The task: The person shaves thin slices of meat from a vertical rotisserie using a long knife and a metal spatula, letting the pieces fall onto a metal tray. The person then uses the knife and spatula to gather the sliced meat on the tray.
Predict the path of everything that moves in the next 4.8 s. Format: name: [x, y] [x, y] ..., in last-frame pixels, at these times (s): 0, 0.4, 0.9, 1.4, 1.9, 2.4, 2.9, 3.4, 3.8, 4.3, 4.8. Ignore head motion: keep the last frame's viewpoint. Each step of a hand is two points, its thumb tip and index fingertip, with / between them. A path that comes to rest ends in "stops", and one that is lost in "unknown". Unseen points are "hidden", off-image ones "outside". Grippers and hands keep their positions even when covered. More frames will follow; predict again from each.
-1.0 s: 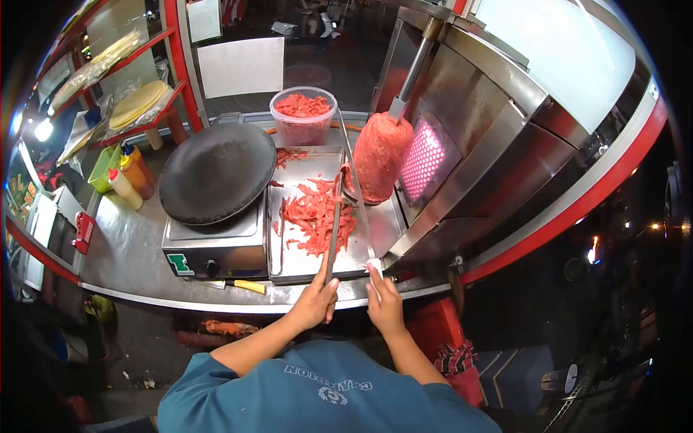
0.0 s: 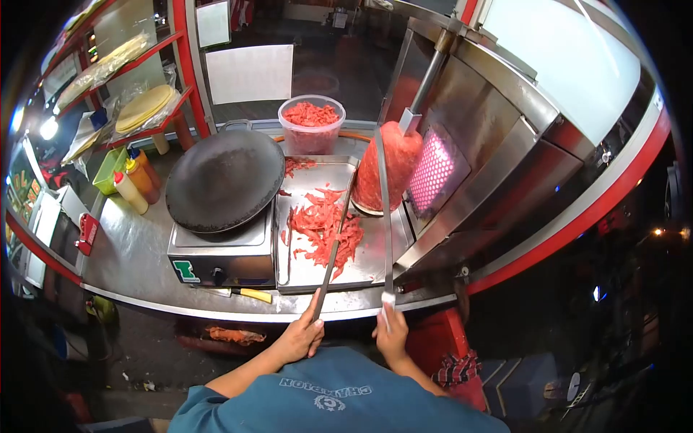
long knife with white handle: [387, 216] [381, 218] [378, 241] [366, 234] [389, 205] [376, 198] [367, 203] [356, 212] [382, 180] [379, 204] [377, 238]
long metal tong-like spatula: [337, 240] [339, 239] [343, 230] [339, 235] [336, 250] [340, 240] [343, 236] [338, 246] [333, 242] [338, 237] [343, 227]
left hand: [323, 323]/[318, 292] [330, 316]/[323, 283] [339, 300]/[329, 269] [331, 298]/[331, 273] [324, 331]/[317, 297] [335, 316]/[324, 283] [343, 296]/[331, 266] [330, 266]/[337, 284] [317, 319]/[313, 290] [325, 313]/[319, 282] [337, 297]/[329, 267]
right hand: [379, 317]/[383, 301] [379, 314]/[382, 299] [381, 335]/[382, 319] [370, 328]/[373, 307] [383, 310]/[386, 293] [379, 295]/[381, 278] [380, 300]/[382, 281] [362, 303]/[364, 278] [378, 282]/[381, 265] [381, 303]/[383, 287] [382, 330]/[384, 315]

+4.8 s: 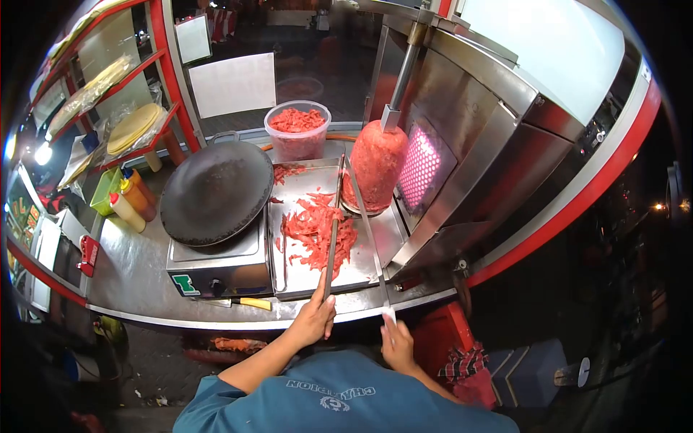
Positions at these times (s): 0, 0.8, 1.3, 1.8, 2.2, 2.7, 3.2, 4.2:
long knife with white handle: [370, 238] [371, 191] [372, 225] [371, 266] [364, 249] [376, 251] [359, 237] [285, 234]
long metal tong-like spatula: [334, 229] [328, 245] [332, 241] [331, 249] [335, 246] [322, 256] [324, 260] [280, 260]
left hand: [334, 300]/[323, 271] [322, 327]/[314, 300] [329, 317]/[318, 286] [330, 295]/[318, 270] [324, 277]/[331, 282] [318, 315]/[318, 330] [321, 310]/[318, 329] [239, 294]/[262, 325]
right hand: [383, 329]/[383, 314] [376, 292]/[379, 273] [379, 318]/[381, 302] [381, 333]/[383, 315] [377, 328]/[379, 305] [383, 317]/[387, 301] [374, 324]/[377, 304] [324, 332]/[318, 305]

